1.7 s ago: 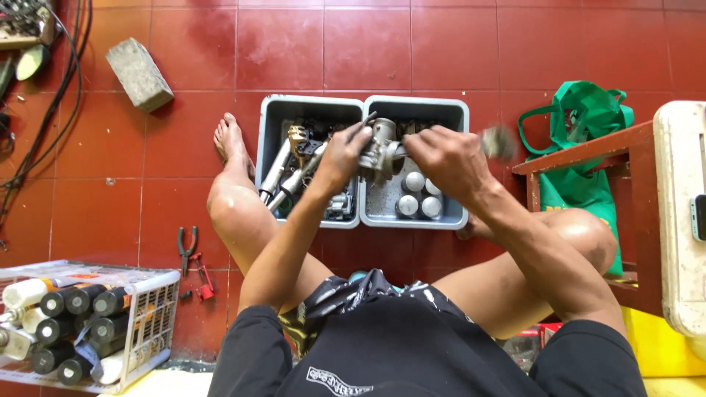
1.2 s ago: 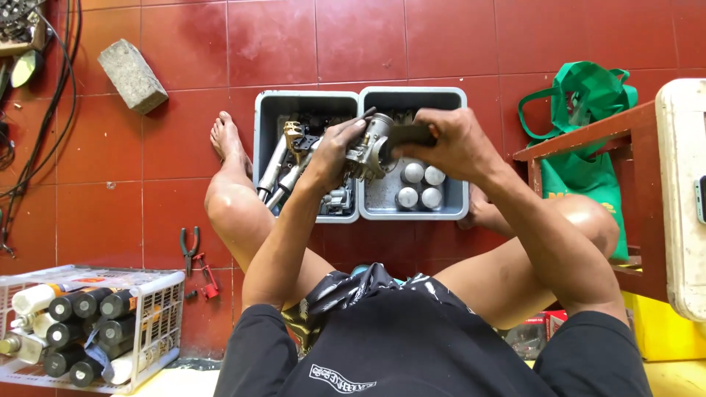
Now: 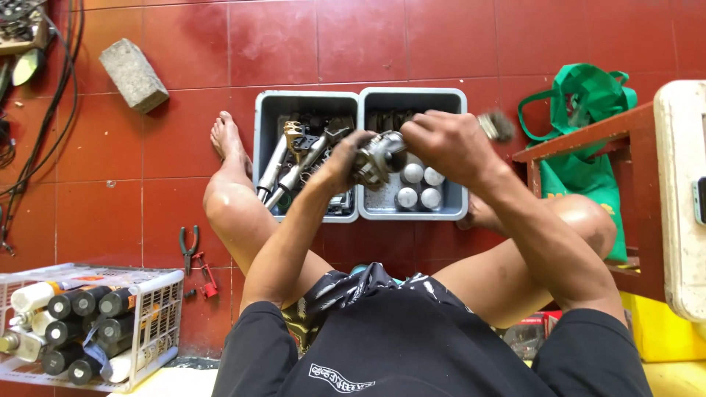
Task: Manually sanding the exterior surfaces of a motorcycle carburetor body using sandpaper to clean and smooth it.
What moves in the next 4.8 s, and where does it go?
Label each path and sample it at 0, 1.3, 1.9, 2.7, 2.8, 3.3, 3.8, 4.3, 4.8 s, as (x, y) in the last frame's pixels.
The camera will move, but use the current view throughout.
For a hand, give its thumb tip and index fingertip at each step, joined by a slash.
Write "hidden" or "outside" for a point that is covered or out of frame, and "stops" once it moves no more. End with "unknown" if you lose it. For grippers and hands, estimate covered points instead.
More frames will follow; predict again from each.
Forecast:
metal carburetor body: (378, 158) (365, 137) (338, 125) (339, 129) (335, 134) (343, 136) (353, 137) stops
piece of dark sandpaper: (402, 148) (393, 147) (386, 136) (376, 142) (374, 141) (374, 151) stops
worn paintbrush: (489, 127) (490, 146) (426, 143) (454, 137) (453, 154) (456, 161) (458, 167) hidden hidden
left hand: (375, 132)/(382, 141) (355, 121)/(359, 84) (290, 126)/(321, 100) (322, 109)/(343, 100) (314, 118)/(331, 113) (318, 110)/(336, 118) (338, 104)/(346, 131) (340, 99)/(348, 125) (339, 98)/(347, 123)
right hand: (400, 133)/(416, 140) (401, 151)/(393, 148) (394, 135)/(408, 160) (386, 145)/(375, 145) (379, 156)/(361, 147) (374, 171)/(364, 161) (375, 169)/(376, 166) (373, 168)/(373, 166) (374, 163)/(371, 165)

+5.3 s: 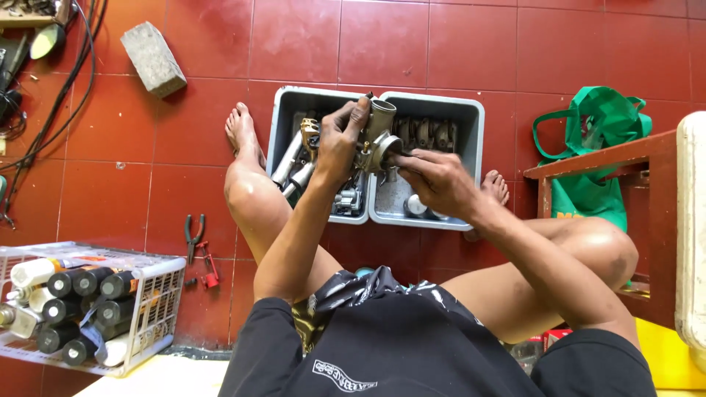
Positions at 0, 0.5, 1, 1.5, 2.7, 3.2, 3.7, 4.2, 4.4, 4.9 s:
metal carburetor body: (377, 139) (378, 141) (374, 140) (373, 146) (387, 170) (397, 135) (396, 148) (392, 131) (389, 136) (394, 141)
piece of dark sandpaper: (395, 160) (394, 161) hidden hidden (409, 175) (429, 154) (428, 145) (429, 157) (417, 152) (423, 149)
worn paintbrush: hidden hidden (506, 161) (490, 180) (491, 136) (494, 140) (497, 143) (501, 149) (502, 151) (498, 144)
left hand: (367, 98)/(372, 127) (369, 102)/(370, 130) (366, 101)/(369, 131) (372, 107)/(373, 133) (394, 133)/(404, 155) (387, 131)/(382, 98) (364, 112)/(394, 172) (392, 146)/(376, 107) (371, 113)/(380, 127) (351, 113)/(399, 136)
right hand: (399, 170)/(394, 165) (398, 167)/(392, 169) (421, 177)/(397, 161) (414, 186)/(389, 162) (414, 178)/(411, 180) (412, 161)/(419, 175) (428, 161)/(420, 157) (413, 175)/(426, 195) (410, 171)/(415, 156) (431, 165)/(421, 157)

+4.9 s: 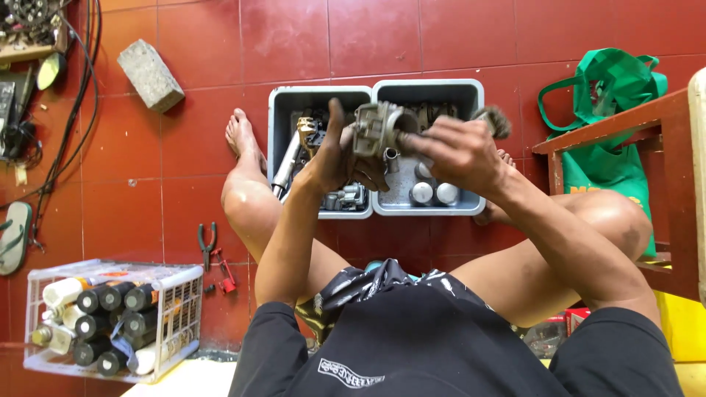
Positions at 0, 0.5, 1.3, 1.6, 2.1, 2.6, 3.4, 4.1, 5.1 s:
metal carburetor body: (379, 131) (373, 125) (367, 136) (377, 137) (362, 117) (364, 121) (339, 135) (348, 134) (360, 129)
piece of dark sandpaper: (408, 137) (408, 141) (401, 138) (416, 152) (397, 137) (394, 150) (403, 178) (376, 170) (382, 150)
worn paintbrush: (485, 124) (479, 148) (510, 114) (505, 125) (497, 144) (490, 162) (505, 171) hidden (505, 133)
left hand: (333, 107)/(388, 125) (367, 126)/(359, 96) (362, 113)/(379, 133) (348, 104)/(386, 147) (358, 116)/(350, 95) (360, 116)/(356, 105) (309, 125)/(340, 98) (330, 130)/(327, 95) (355, 103)/(360, 119)
right hand: (418, 152)/(408, 145) (404, 149)/(393, 138) (418, 141)/(399, 132) (409, 158)/(406, 157) (390, 160)/(404, 168) (410, 159)/(393, 159) (428, 172)/(385, 162) (374, 189)/(359, 165) (409, 142)/(382, 139)

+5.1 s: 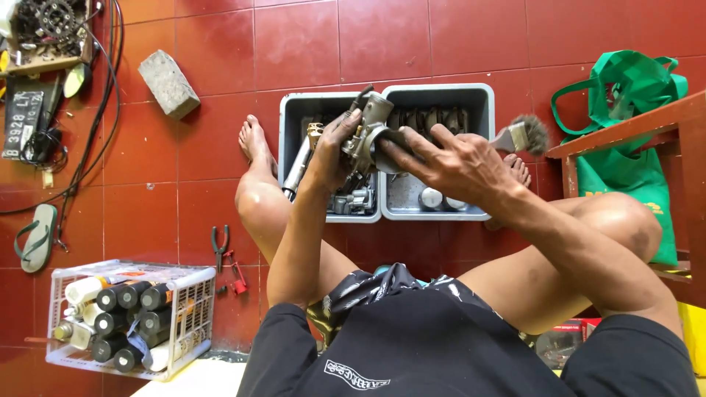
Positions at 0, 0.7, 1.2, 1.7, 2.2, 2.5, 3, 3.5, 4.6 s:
piece of dark sandpaper: (388, 154) (417, 131) (401, 148) (396, 149) (393, 152) (412, 137) (393, 155) (398, 138) (418, 128)
worn paintbrush: (512, 138) (504, 139) (487, 144) (490, 130) (428, 225) (485, 137) (431, 217) hidden (429, 159)
left hand: (362, 108)/(368, 124) (352, 107)/(365, 116) (362, 109)/(374, 120) (357, 107)/(368, 123) (351, 116)/(364, 115) (341, 108)/(359, 114) (341, 117)/(360, 109) (343, 110)/(366, 107) (344, 112)/(360, 110)
right hand: (415, 147)/(389, 144) (421, 150)/(401, 133) (407, 153)/(397, 152) (402, 165)/(389, 155) (407, 146)/(404, 182) (414, 157)/(392, 137) (405, 154)/(407, 195) (404, 160)/(388, 148) (427, 146)/(418, 139)

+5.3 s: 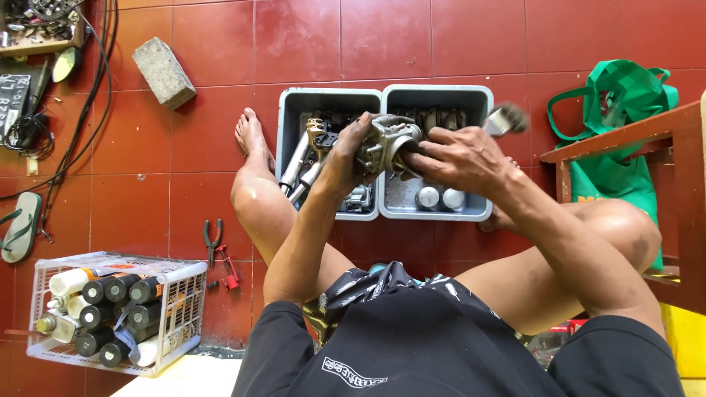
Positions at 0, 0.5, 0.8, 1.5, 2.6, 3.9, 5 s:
metal carburetor body: (387, 144) (403, 126) (388, 134) (379, 134) (360, 130) (366, 127) (370, 137)
piece of dark sandpaper: (413, 154) (450, 123) (423, 152) (416, 154) (422, 132) (404, 150) (403, 168)
worn paintbrush: (498, 122) (494, 140) (491, 151) (497, 150) (525, 124) (502, 150) (431, 242)
left hand: (366, 115)/(388, 120) (403, 179)/(393, 86) (381, 130)/(387, 111) (372, 133)/(378, 102) (360, 124)/(361, 114) (368, 118)/(366, 107) (379, 168)/(359, 108)
right hand: (415, 164)/(414, 161) (422, 140)/(432, 146) (417, 168)/(420, 159) (419, 162)/(401, 152) (444, 129)/(419, 118) (420, 149)/(396, 138) (405, 187)/(378, 169)

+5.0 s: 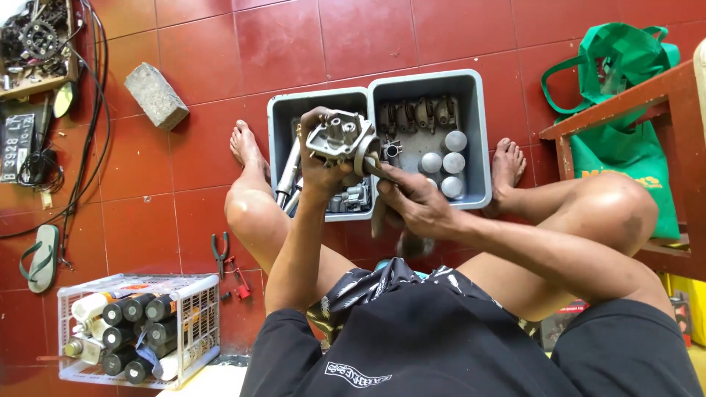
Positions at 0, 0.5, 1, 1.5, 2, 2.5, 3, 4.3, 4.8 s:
metal carburetor body: (343, 140) (326, 129) (345, 146) (340, 137) (340, 131) (343, 135) (335, 131) (373, 190) (386, 143)
piece of dark sandpaper: (376, 169) (401, 119) (381, 175) (395, 147) (380, 150) (377, 164) (378, 142) (398, 141) (475, 94)
worn paintbrush: (413, 239) (513, 126) (500, 135) (486, 145) (498, 135) (466, 180) (499, 133) (424, 161) hidden
left hand: (354, 170)/(330, 112) (321, 130)/(313, 110) (357, 167)/(333, 114) (335, 134)/(340, 113) (342, 134)/(337, 109) (337, 133)/(337, 109) (335, 127)/(335, 120) (353, 159)/(400, 172) (385, 148)/(375, 127)
right hand: (380, 187)/(352, 172) (430, 125)/(395, 112) (378, 191)/(374, 184) (414, 153)/(384, 139) (400, 148)/(376, 133) (383, 174)/(362, 152) (402, 143)/(379, 124) (383, 159)/(377, 141) (460, 108)/(458, 94)

